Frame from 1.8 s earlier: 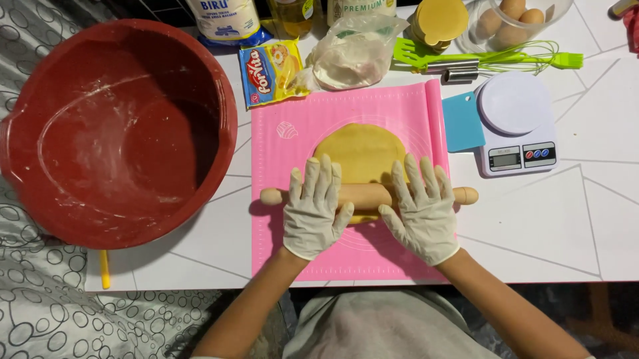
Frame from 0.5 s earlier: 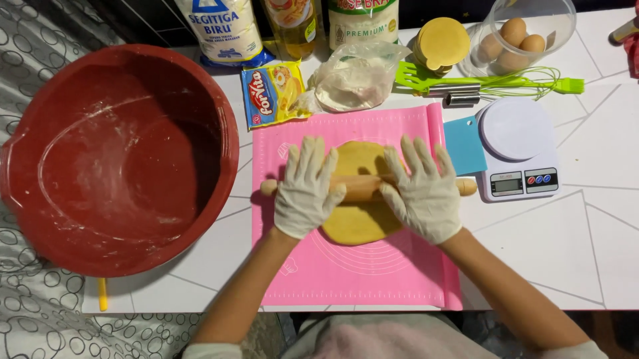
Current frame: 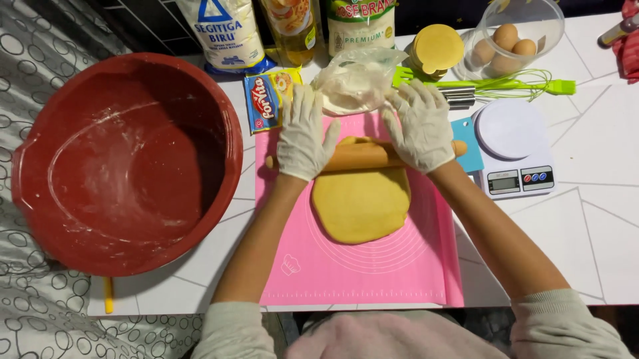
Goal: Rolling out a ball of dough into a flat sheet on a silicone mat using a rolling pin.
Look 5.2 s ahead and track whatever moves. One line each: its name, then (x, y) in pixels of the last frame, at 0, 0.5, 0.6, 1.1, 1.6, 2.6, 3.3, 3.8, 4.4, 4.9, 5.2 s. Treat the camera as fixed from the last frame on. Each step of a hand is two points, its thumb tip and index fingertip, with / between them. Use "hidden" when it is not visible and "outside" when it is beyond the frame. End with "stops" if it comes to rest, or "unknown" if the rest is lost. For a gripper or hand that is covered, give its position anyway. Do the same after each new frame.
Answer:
wooden rolling pin: (365, 156) (368, 181) (366, 164) (366, 156) (371, 196) (373, 249) (368, 185) (370, 247) (368, 186) (368, 211) (368, 227)
left hand: (339, 124)/(319, 96) (346, 188)/(329, 148) (343, 149)/(324, 115) (346, 133)/(321, 103) (338, 186)/(335, 177) (357, 265)/(337, 225) (341, 137)/(321, 100) (352, 263)/(323, 221) (332, 148)/(308, 111) (342, 206)/(332, 171) (344, 241)/(335, 208)
right hand: (383, 117)/(388, 98) (384, 181)/(389, 143) (381, 143)/(387, 112) (374, 127)/(397, 94) (406, 182)/(406, 176) (387, 264)/(401, 224) (380, 130)/(390, 111) (384, 265)/(400, 224) (380, 143)/(393, 116) (386, 197)/(392, 171) (410, 235)/(404, 197)

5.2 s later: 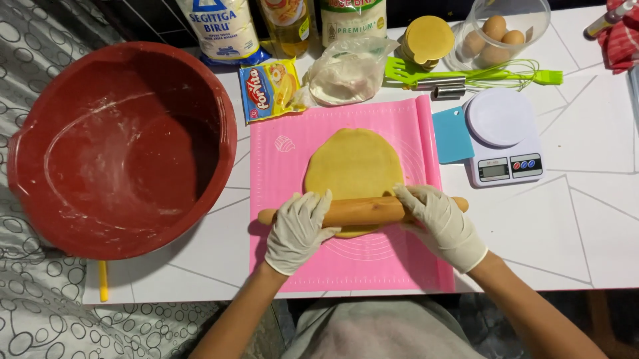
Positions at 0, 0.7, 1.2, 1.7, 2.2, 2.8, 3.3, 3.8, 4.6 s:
wooden rolling pin: (362, 211) (354, 148) (356, 174) (360, 207) (361, 221) (359, 192) (360, 184) (356, 153) (360, 203)
left hand: (339, 227)/(330, 193) (327, 115)/(312, 89) (336, 174)/(316, 140) (327, 200)/(324, 185) (347, 205)/(323, 169) (335, 159)/(318, 125) (328, 179)/(313, 149) (330, 116)/(308, 88) (348, 239)/(324, 194)
right hand: (403, 219)/(397, 181) (369, 110)/(379, 101) (371, 172)/(381, 135) (385, 198)/(389, 174) (375, 195)/(384, 163) (375, 147)/(376, 130) (393, 172)/(399, 147) (374, 115)/(385, 88) (379, 229)/(396, 192)

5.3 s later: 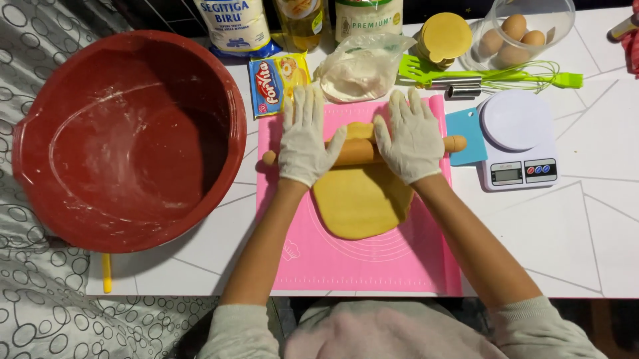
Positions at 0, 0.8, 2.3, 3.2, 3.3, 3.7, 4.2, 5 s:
wooden rolling pin: (364, 152) (362, 124) (370, 162) (373, 220) (372, 213) (370, 160) (372, 196) (372, 174)
left hand: (347, 130)/(319, 90) (340, 75)/(313, 39) (344, 163)/(331, 131) (357, 253)/(333, 205) (354, 236)/(333, 192) (348, 120)/(324, 88) (356, 196)/(330, 156) (354, 144)/(329, 108)
right hand: (375, 120)/(392, 96) (378, 80)/(389, 93) (402, 152)/(399, 142) (394, 241)/(410, 204) (392, 228)/(410, 190) (381, 114)/(399, 91) (387, 189)/(400, 158) (380, 143)/(401, 112)

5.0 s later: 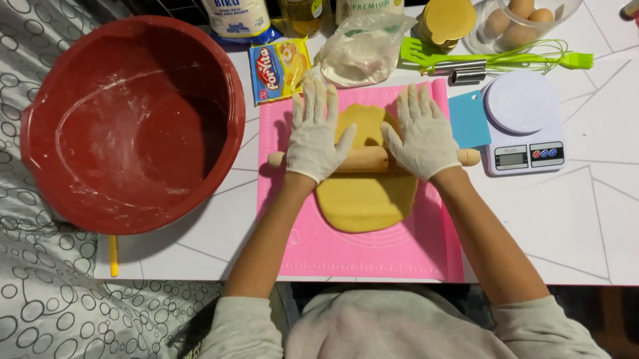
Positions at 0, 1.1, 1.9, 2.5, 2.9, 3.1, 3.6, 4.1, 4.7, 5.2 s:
wooden rolling pin: (373, 160) (372, 203) (373, 217) (375, 235) (373, 211) (372, 219) (366, 191) (365, 164) (366, 181) (367, 168)
left hand: (355, 128)/(330, 92) (337, 169)/(333, 152) (355, 182)/(333, 143) (362, 226)/(339, 184) (348, 203)/(340, 175) (338, 219)/(326, 203) (331, 167)/(321, 176) (345, 128)/(325, 100) (350, 179)/(333, 141) (344, 146)/(332, 151)
right hand: (382, 128)/(403, 97) (405, 166)/(408, 155) (387, 185)/(397, 153) (386, 226)/(393, 192) (410, 171)/(406, 152) (410, 204)/(409, 195) (396, 170)/(398, 165) (376, 123)/(389, 98) (378, 177)/(395, 133) (381, 136)/(392, 108)

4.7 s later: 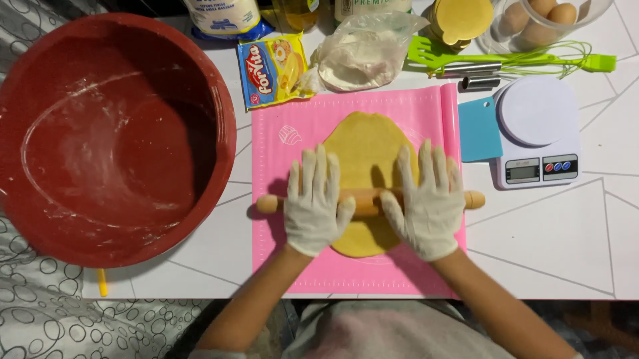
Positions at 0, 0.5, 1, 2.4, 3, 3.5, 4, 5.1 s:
wooden rolling pin: (370, 202) (371, 185) (371, 196) (370, 121) (374, 181) (372, 123) (374, 186) (374, 177)
left hand: (353, 200)/(335, 160) (346, 163)/(332, 167) (354, 198)/(336, 156) (346, 71)/(322, 36) (352, 201)/(333, 161) (346, 73)/(319, 40) (338, 181)/(332, 165) (357, 147)/(331, 106)
right hand: (383, 197)/(402, 150) (386, 152)/(398, 120) (385, 194)/(397, 148) (383, 69)/(393, 78) (399, 184)/(391, 158) (387, 99)/(394, 97) (404, 175)/(402, 165) (386, 138)/(403, 105)

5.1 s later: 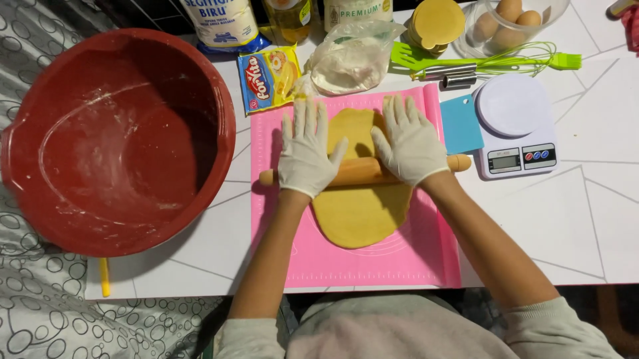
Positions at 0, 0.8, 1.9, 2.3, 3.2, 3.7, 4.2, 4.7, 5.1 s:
wooden rolling pin: (364, 171) (368, 240) (367, 219) (369, 246) (366, 195) (367, 175) (365, 165) (368, 185) (364, 147)
left hand: (346, 141)/(321, 106) (336, 261)/(335, 236) (346, 224)/(336, 194) (355, 289)/(338, 255) (344, 194)/(322, 155) (345, 165)/(326, 123) (343, 142)/(321, 101) (342, 198)/(342, 174) (347, 130)/(328, 92)
right hand: (373, 134)/(388, 103) (398, 261)/(399, 232) (383, 223)/(389, 183) (389, 286)/(397, 251) (373, 197)/(381, 157) (375, 162)/(379, 122) (377, 135)/(379, 109) (391, 186)/(381, 158) (374, 131)/(374, 91)

